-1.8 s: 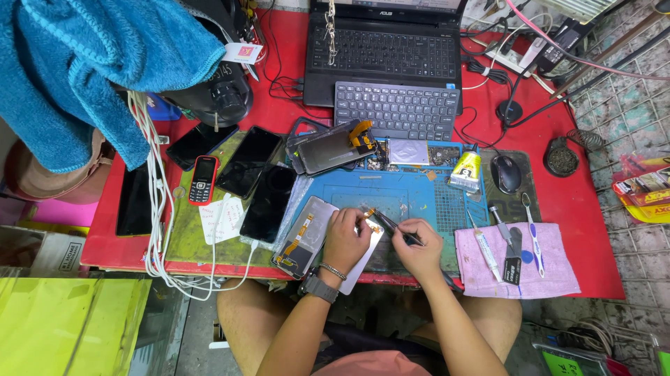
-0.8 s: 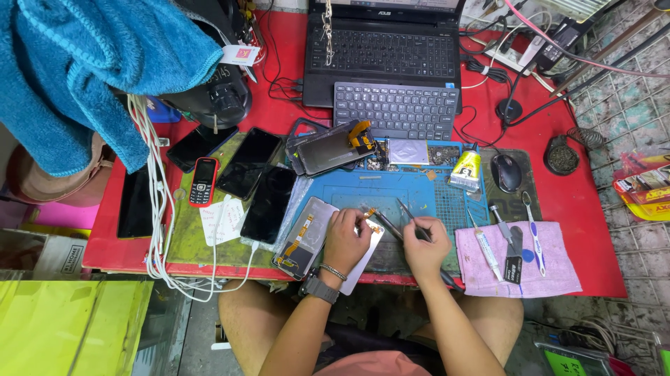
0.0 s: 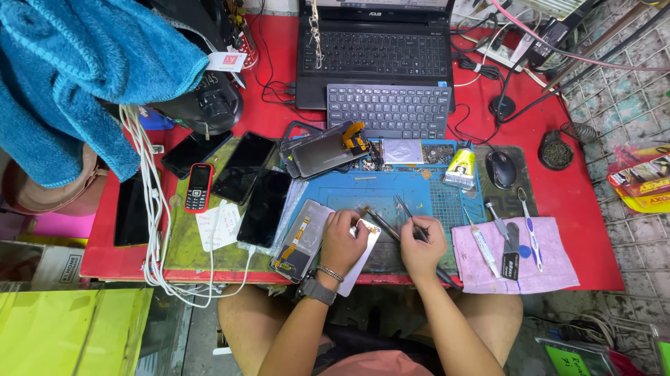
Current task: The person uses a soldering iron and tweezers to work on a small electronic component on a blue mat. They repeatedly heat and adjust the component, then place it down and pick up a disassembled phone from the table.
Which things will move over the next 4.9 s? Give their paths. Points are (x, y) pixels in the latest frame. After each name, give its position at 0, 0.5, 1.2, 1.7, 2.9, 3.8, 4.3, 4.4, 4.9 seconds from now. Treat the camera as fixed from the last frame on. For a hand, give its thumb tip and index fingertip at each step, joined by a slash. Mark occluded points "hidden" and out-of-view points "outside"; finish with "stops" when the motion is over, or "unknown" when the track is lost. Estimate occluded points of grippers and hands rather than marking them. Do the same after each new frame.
silver-backed phone screen with short folded flex cable: (355, 256) (355, 252) (350, 248) (363, 175) (330, 152) stops
phone screen with long orange flex cable: (303, 238) (303, 238) (303, 238) (303, 238) (303, 238) (306, 232) (314, 245) (323, 250) (346, 254)
left hand: (360, 225)/(360, 220) (372, 243)/(355, 245) (339, 294)/(344, 286) (335, 215)/(332, 217) (305, 204)/(297, 197) (290, 214)/(297, 219) (323, 258)/(318, 246) (332, 264)/(327, 253) (350, 269)/(351, 266)

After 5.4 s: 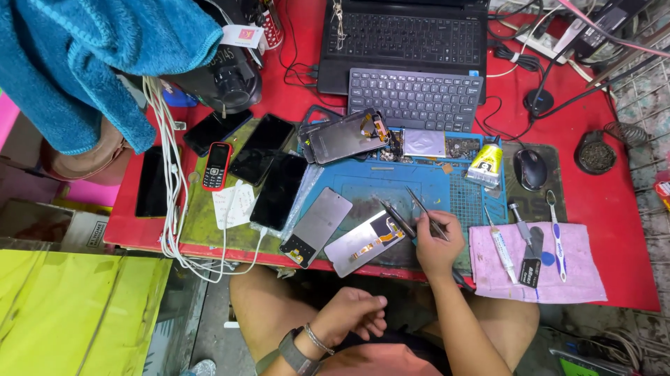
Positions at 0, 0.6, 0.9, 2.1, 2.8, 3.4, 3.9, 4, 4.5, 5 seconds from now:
black metal tweezers: (428, 215) (429, 213) (430, 213) (427, 214) (430, 213) (501, 258) (418, 237) (414, 237) stops
phone screen with long orange flex cable: (363, 242) (371, 238) (365, 226) (357, 227) stops
white syringe with needle tip: (502, 253) (502, 253) (502, 253) (502, 253) (502, 253) (501, 250) (410, 255) (406, 253) stops
left hand: (387, 298)/(382, 315) (362, 254)/(353, 259) (359, 226)/(362, 232) (369, 220)/(371, 220) (369, 227)/(370, 222) (368, 225)/(370, 220) (369, 231)/(373, 227) stops
right hand: (426, 214)/(426, 216) (426, 214)/(428, 214) (428, 213)/(429, 214) (424, 213)/(429, 214) (429, 214)/(429, 205) (498, 257)/(499, 253) (408, 263)/(411, 258) (405, 261)/(405, 257) (404, 259)/(399, 259) (401, 259)/(399, 259)

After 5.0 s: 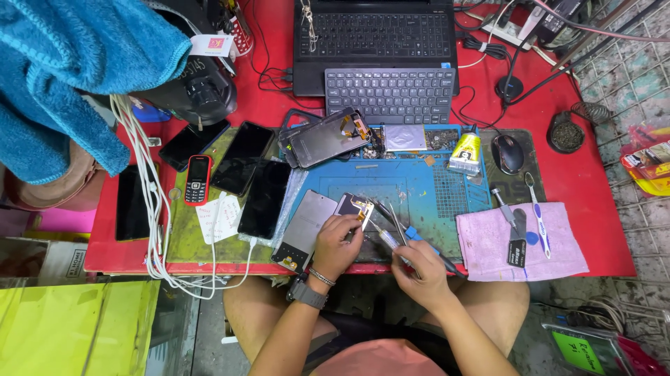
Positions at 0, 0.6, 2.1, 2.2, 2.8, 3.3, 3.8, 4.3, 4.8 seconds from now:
black metal tweezers: (402, 232) (484, 239) (408, 210) (407, 210) (402, 211) (398, 213) stops
white syringe with needle tip: (396, 247) (480, 228) (502, 239) stops
left hand: (359, 227)/(363, 226) (357, 227)/(360, 223) (361, 206)/(360, 204) (362, 207)/(361, 206) (357, 211)/(362, 211) (359, 212)/(365, 210) stops
right hand: (394, 253)/(391, 253) (479, 240)/(484, 234) (402, 208)/(400, 199) (401, 210)/(400, 201) (398, 211)/(398, 205) (394, 212)/(394, 207) (393, 215)/(392, 211) stops

